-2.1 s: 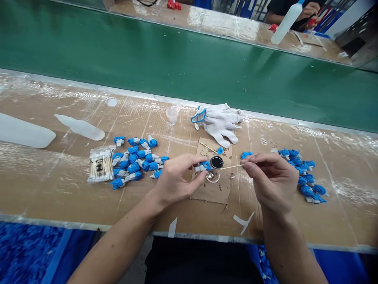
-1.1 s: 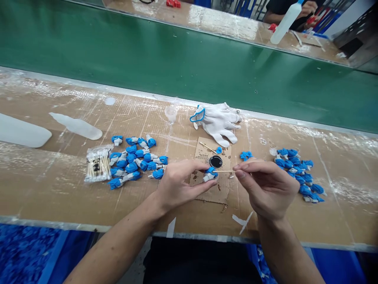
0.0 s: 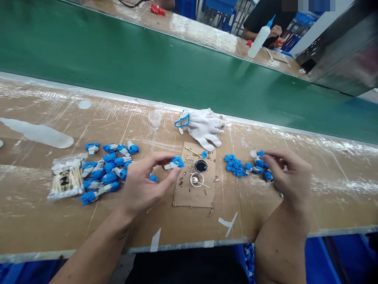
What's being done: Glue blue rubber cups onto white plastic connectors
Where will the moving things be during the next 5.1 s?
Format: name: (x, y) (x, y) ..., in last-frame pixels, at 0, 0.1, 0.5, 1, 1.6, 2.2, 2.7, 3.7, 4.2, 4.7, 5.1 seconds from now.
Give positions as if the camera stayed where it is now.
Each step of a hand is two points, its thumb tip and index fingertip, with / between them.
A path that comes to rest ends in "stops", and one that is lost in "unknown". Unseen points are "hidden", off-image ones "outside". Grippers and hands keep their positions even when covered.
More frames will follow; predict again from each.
wooden cotton swab: (202, 185) (202, 185) (202, 185) (202, 185) (202, 185) (202, 185) (202, 185) (198, 181) (200, 179) (213, 175) (210, 176)
blue and white plastic connector: (174, 163) (177, 164) (182, 167) (185, 169) (197, 181) (208, 195) (305, 161) hidden hidden hidden hidden
blue rubber cup: hidden hidden hidden (239, 157) (204, 184) (211, 198) (309, 161) hidden hidden hidden hidden
blue and white plastic connector: hidden hidden hidden hidden hidden hidden hidden (168, 152) (171, 159) (193, 175) (193, 177)
left hand: (177, 169)/(176, 158) (178, 170)/(179, 159) (184, 172)/(184, 163) (188, 174)/(189, 165) (201, 193)/(202, 177) (206, 208)/(209, 203) (145, 166)/(148, 159) (170, 151)/(175, 149) (178, 163)/(175, 157) (201, 184)/(192, 164) (201, 185)/(191, 162)
right hand: (262, 156)/(259, 153) (244, 161)/(242, 158) (232, 164)/(228, 164) (242, 155)/(236, 157) (205, 188)/(207, 187) (196, 216)/(195, 180) (289, 154)/(287, 155) (201, 180)/(197, 186) (206, 178)/(204, 182) (224, 176)/(233, 178) (215, 178)/(221, 181)

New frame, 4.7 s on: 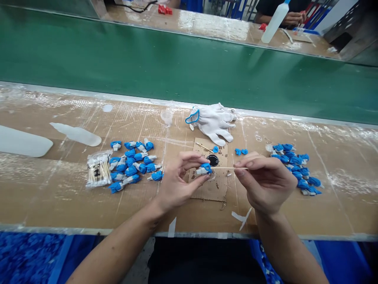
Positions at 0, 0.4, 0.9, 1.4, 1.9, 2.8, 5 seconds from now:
wooden cotton swab: (223, 167) (221, 169) (210, 177) (214, 179) stops
blue and white plastic connector: (204, 169) (204, 170) (192, 160) (188, 154) (186, 153) (202, 167) hidden
left hand: (212, 177)/(202, 158) (212, 178)/(201, 155) (200, 168)/(191, 154) (194, 160)/(186, 150) (194, 159)/(185, 150) (210, 174)/(204, 162) (153, 160)/(154, 159)
right hand: (235, 168)/(244, 170) (226, 171)/(232, 173) (219, 184)/(217, 186) (230, 150)/(220, 148) (233, 142)/(226, 143) (236, 154)/(226, 150) (313, 146)/(314, 144)

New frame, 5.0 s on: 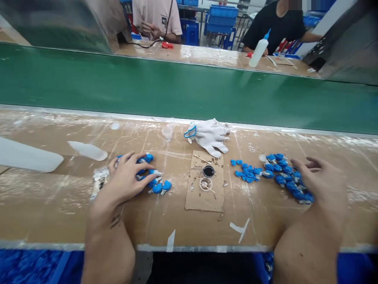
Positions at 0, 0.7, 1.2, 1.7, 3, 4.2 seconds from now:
wooden cotton swab: (209, 189) (204, 183) (205, 184) (220, 175) (207, 185) hidden
blue and white plastic connector: hidden (175, 161) (182, 162) (197, 178) (189, 170) (202, 190)
left hand: (154, 172)/(155, 172) (181, 164)/(175, 155) (184, 163)/(182, 157) (201, 183)/(196, 164) (193, 175)/(184, 157) (203, 200)/(207, 184)
right hand: (298, 155)/(299, 154) (208, 183)/(205, 188) (211, 182)/(211, 185) (230, 172)/(237, 175) (220, 190)/(217, 183) (215, 196)/(205, 198)

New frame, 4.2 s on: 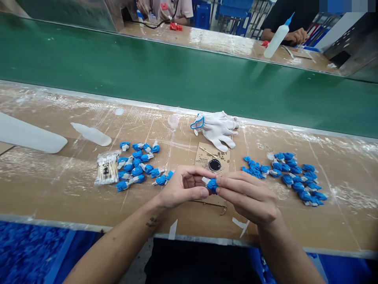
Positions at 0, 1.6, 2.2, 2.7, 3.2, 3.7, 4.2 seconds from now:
wooden cotton swab: hidden (214, 179) (214, 179) (213, 176) (213, 177) (222, 173) (222, 173)
blue and white plastic connector: hidden (158, 148) (178, 148) (183, 150) (192, 159) (205, 173) (205, 173)
left hand: (212, 194)/(215, 178) (161, 150)/(162, 146) (182, 151)/(180, 142) (188, 155)/(184, 144) (201, 169)/(190, 157) (212, 183)/(203, 173) (211, 184)/(204, 172)

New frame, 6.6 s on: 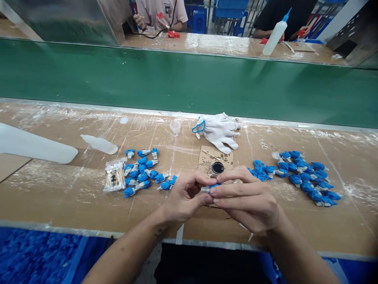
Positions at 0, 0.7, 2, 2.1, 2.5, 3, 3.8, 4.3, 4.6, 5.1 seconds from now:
wooden cotton swab: (220, 182) (220, 182) (220, 182) (220, 182) (220, 182) (212, 180) (225, 174) (226, 175) (218, 181) (219, 185)
blue and white plastic connector: (211, 189) (214, 200) hidden hidden hidden hidden hidden hidden hidden hidden
blue rubber cup: (217, 187) (218, 198) hidden hidden hidden hidden hidden hidden hidden hidden
blue and white plastic connector: (174, 181) (174, 181) (179, 175) (178, 164) (180, 151) (187, 157) (209, 176) (208, 176) (203, 172) (199, 171)
left hand: (216, 199)/(216, 187) (218, 212)/(218, 197) (179, 177)/(183, 172) (180, 172)/(183, 161) (187, 160)/(179, 147) (194, 163)/(188, 153) (211, 181)/(211, 173) (210, 180)/(210, 172) (205, 176)/(204, 169) (200, 176)/(200, 168)
right hand: (225, 204)/(213, 204) (220, 211)/(211, 190) (342, 163)/(341, 167) unknown

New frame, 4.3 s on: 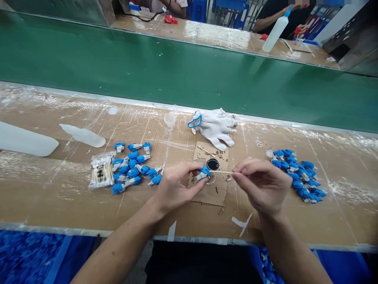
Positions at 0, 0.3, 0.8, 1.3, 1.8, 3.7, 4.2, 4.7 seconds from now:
wooden cotton swab: (221, 172) (212, 178) (214, 182) (214, 182) (214, 182) (214, 182) (214, 182) (213, 176)
blue and white plastic connector: (203, 173) (199, 168) (197, 167) (202, 172) (210, 179) hidden hidden hidden
blue rubber cup: hidden hidden hidden (253, 158) (216, 185) hidden hidden hidden
blue and white plastic connector: hidden hidden hidden hidden hidden (155, 141) (178, 153) (190, 160)
left hand: (204, 177)/(205, 169) (200, 173)/(199, 166) (194, 173)/(194, 164) (203, 178)/(204, 166) (213, 191)/(215, 175) (157, 144)/(153, 138) (184, 156)/(179, 149) (191, 164)/(192, 157)
right hand: (235, 174)/(244, 178) (222, 184)/(222, 187) (249, 170)/(245, 167) (254, 161)/(248, 155) (221, 185)/(218, 188) (314, 170)/(320, 161) (222, 188)/(219, 181) (219, 177)/(217, 181)

